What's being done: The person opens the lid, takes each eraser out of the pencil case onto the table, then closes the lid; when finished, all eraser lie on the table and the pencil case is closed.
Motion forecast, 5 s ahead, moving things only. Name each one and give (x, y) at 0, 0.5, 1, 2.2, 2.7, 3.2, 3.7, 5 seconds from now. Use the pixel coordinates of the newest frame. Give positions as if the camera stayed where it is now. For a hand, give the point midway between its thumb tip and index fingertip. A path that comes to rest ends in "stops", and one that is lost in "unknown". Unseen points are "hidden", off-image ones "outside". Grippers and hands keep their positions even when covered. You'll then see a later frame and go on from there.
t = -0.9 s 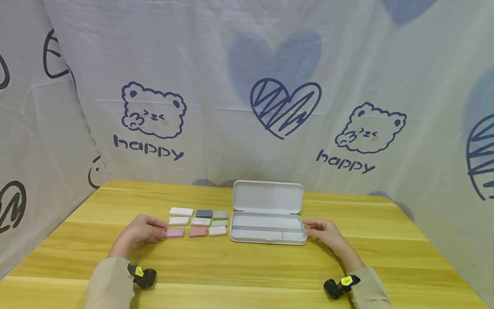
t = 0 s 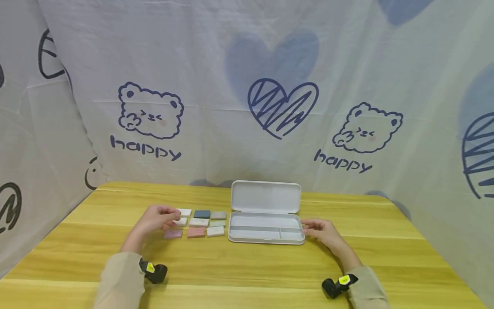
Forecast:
white pencil case with hinged lid: (266, 213) (266, 213) (266, 213) (266, 213) (266, 213) (266, 213) (267, 215) (267, 227)
left hand: (182, 212) (202, 210) (226, 208) (263, 188) (262, 184) (261, 182) (260, 182) (262, 226)

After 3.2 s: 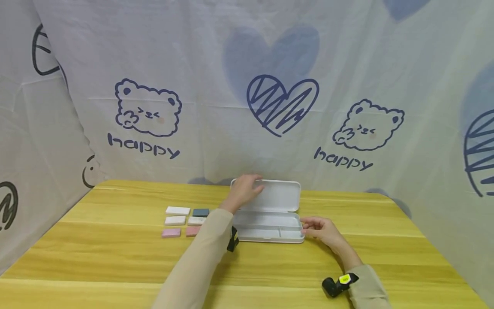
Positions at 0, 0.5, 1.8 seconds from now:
white pencil case with hinged lid: (266, 212) (266, 213) (267, 226)
left hand: (261, 180) (259, 181) (262, 224)

